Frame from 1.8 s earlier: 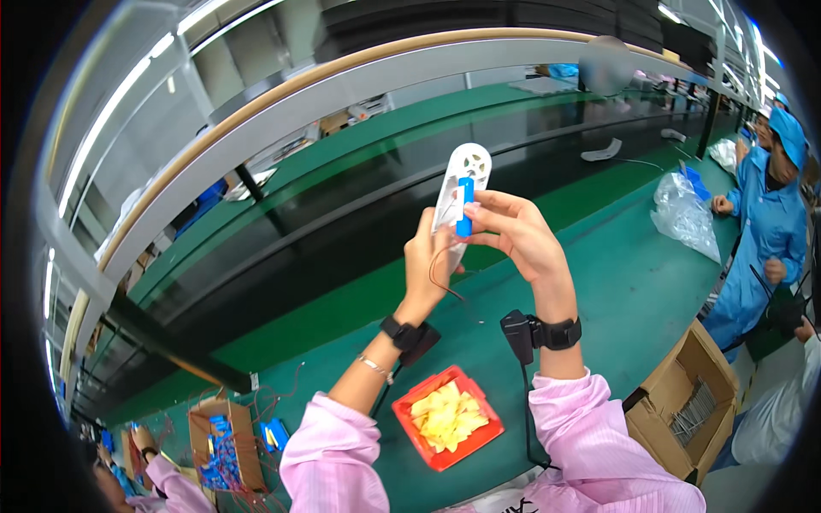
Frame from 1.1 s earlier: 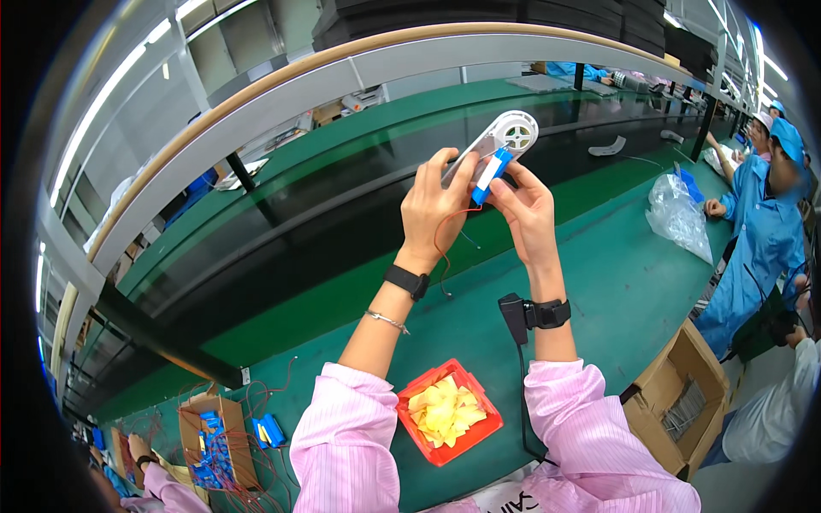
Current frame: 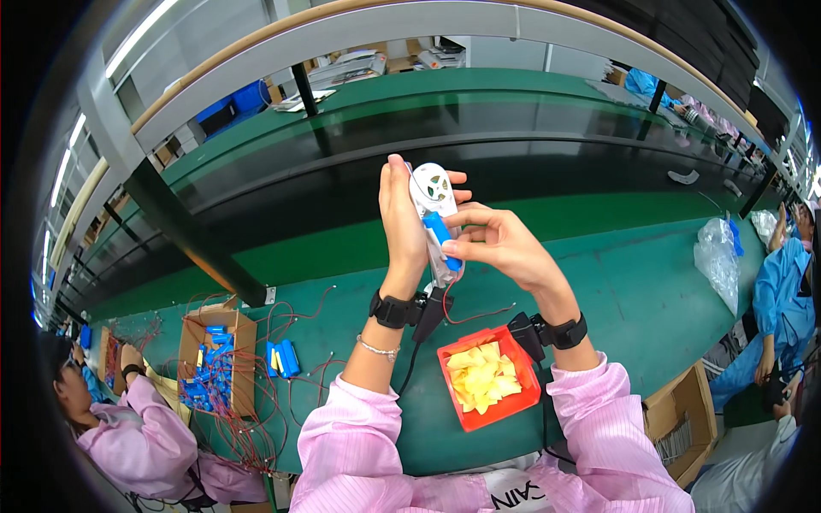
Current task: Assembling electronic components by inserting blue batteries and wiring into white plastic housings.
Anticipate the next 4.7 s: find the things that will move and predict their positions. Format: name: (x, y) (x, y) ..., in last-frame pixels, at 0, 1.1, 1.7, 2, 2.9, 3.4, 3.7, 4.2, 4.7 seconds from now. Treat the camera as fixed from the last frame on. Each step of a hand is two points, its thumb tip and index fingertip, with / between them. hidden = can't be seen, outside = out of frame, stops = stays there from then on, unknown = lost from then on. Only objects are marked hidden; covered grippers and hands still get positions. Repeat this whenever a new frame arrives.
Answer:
white plastic housing: (436, 218) (433, 222) (437, 219) (464, 194) (421, 192) stops
blue battery with wires: (443, 241) (434, 237) (434, 233) (453, 203) hidden hidden hidden hidden hidden
left hand: (390, 157)/(424, 171) (365, 176)/(420, 177) (368, 155)/(423, 151) (460, 184)/(457, 171) (371, 178)/(365, 179) (355, 154)/(368, 148) (366, 155)/(378, 149) (372, 157)/(384, 151) (384, 157)/(395, 153)
right hand: (448, 251)/(438, 229) (447, 248)/(442, 226) (451, 233)/(439, 246) (469, 208)/(456, 217) (713, 497)/(702, 474) (699, 390)/(699, 410) (691, 400)/(688, 418) (701, 395)/(693, 415) (705, 399)/(694, 421)

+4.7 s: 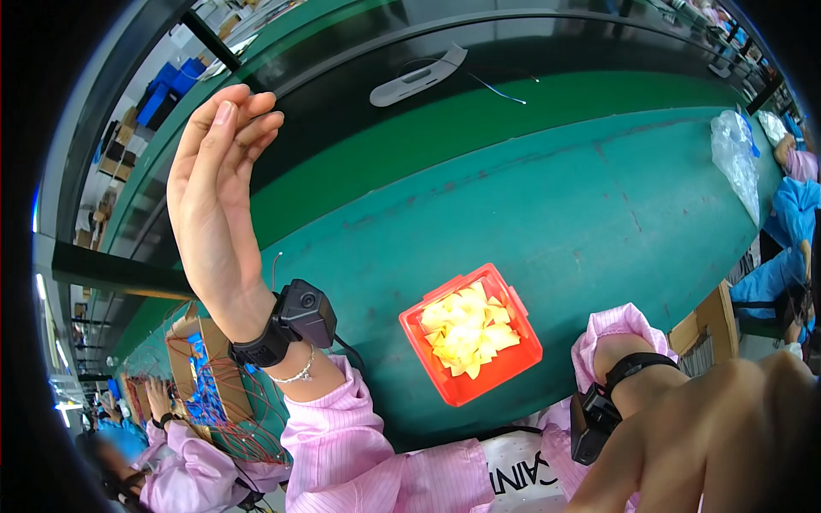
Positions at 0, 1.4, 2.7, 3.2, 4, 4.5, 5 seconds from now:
right hand: (747, 449)/(727, 457) (776, 438)/(747, 459) unknown

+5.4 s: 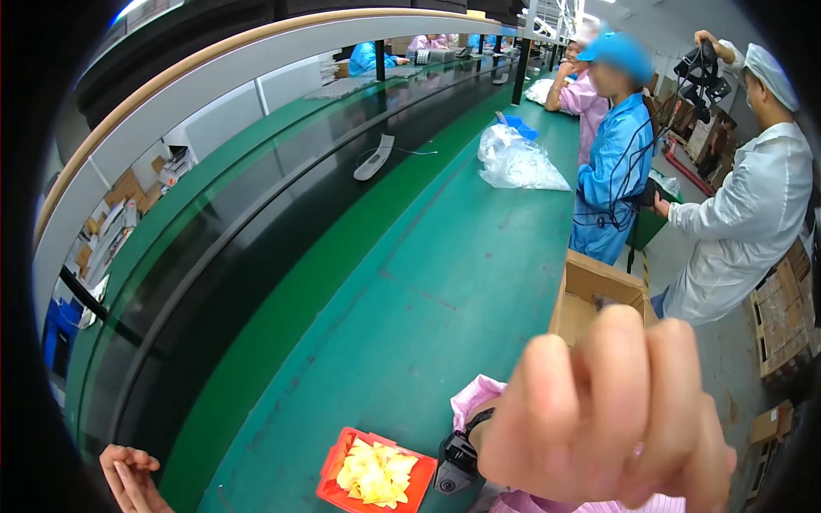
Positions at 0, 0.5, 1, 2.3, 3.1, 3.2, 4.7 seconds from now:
left hand: (114, 461)/(124, 447) (118, 462)/(129, 450) (135, 452)/(150, 443) (150, 440)/(165, 437) (150, 445)/(166, 439) (149, 448)/(166, 442) (138, 463)/(153, 456)
right hand: (690, 489)/outside (647, 451)/outside (628, 484)/outside (695, 486)/(676, 491) (686, 469)/(662, 455) (683, 472)/(659, 458) (646, 459)/(605, 440)

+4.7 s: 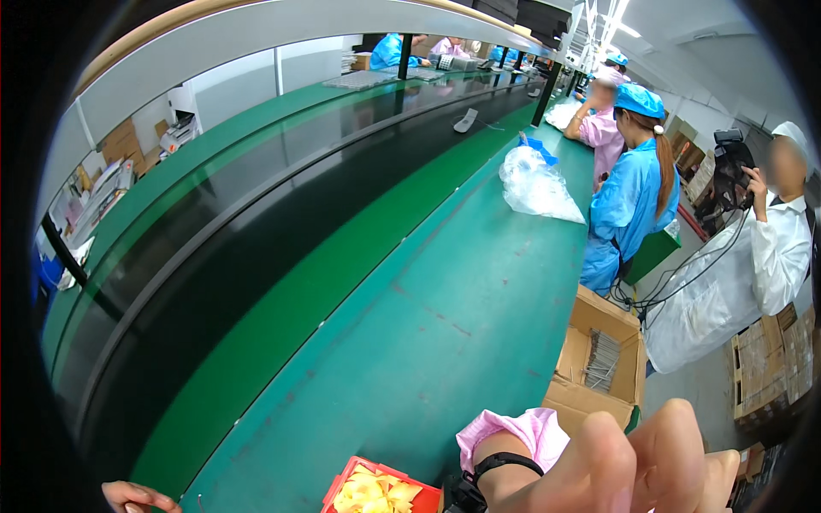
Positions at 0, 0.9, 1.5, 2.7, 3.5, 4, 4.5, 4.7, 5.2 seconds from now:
right hand: (691, 497)/(678, 486) outside/(682, 507) (704, 509)/(691, 503) (707, 491)/(690, 485) (720, 487)/(707, 481) (717, 492)/(704, 490) (745, 482)/(749, 483) unknown

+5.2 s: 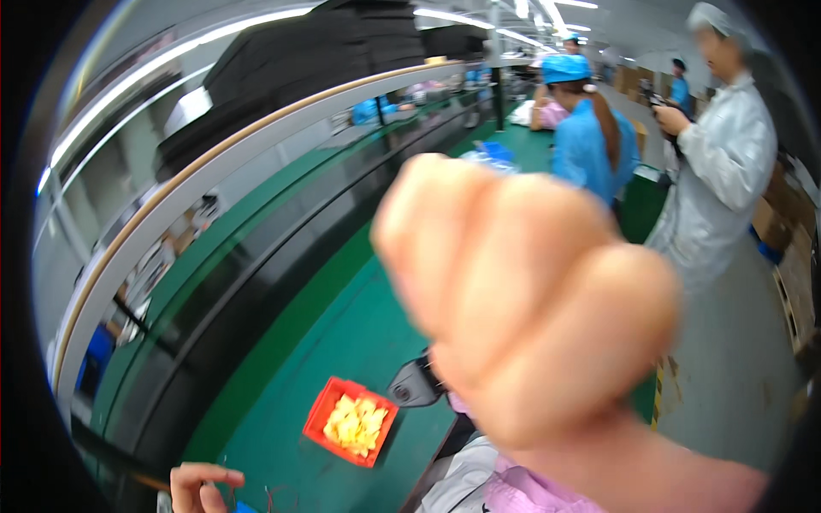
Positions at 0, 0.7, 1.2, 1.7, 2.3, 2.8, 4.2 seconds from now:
left hand: (205, 482)/(220, 473) (210, 491)/(224, 477) (215, 485)/(232, 474) (216, 486)/(230, 473) (216, 497)/(228, 479) (229, 496)/(229, 478) (240, 472)/(231, 479)
right hand: (604, 460)/(514, 416) (698, 492)/(632, 492) (686, 478)/(613, 481) (682, 470)/(588, 485) (632, 455)/(538, 475) (591, 430)/(499, 463) (315, 216)/(334, 267)

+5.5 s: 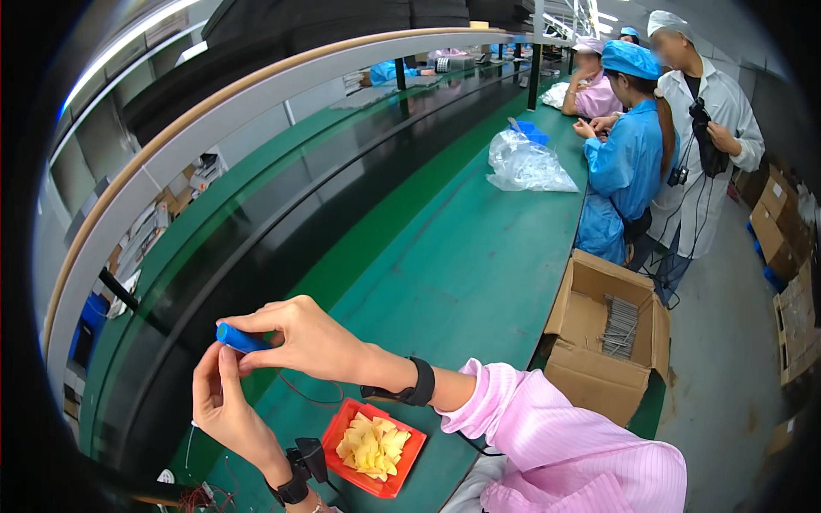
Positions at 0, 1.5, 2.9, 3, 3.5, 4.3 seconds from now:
blue battery with wires: (244, 341) (252, 302) (251, 322) (245, 324) (248, 321) (238, 326)
white plastic housing: (182, 492) (182, 492) (247, 314) (235, 317) (217, 328) (213, 329)
left hand: (219, 351)/(221, 342) (212, 350)/(221, 343) (222, 308)/(234, 285) (213, 318)/(231, 289) (208, 315)/(229, 283) (207, 319)/(233, 286)
right hand: (248, 369)/(224, 322) (255, 304)/(240, 286) (252, 328)/(245, 305) (248, 332)/(240, 307) (253, 328)/(249, 306) (256, 334)/(248, 315)

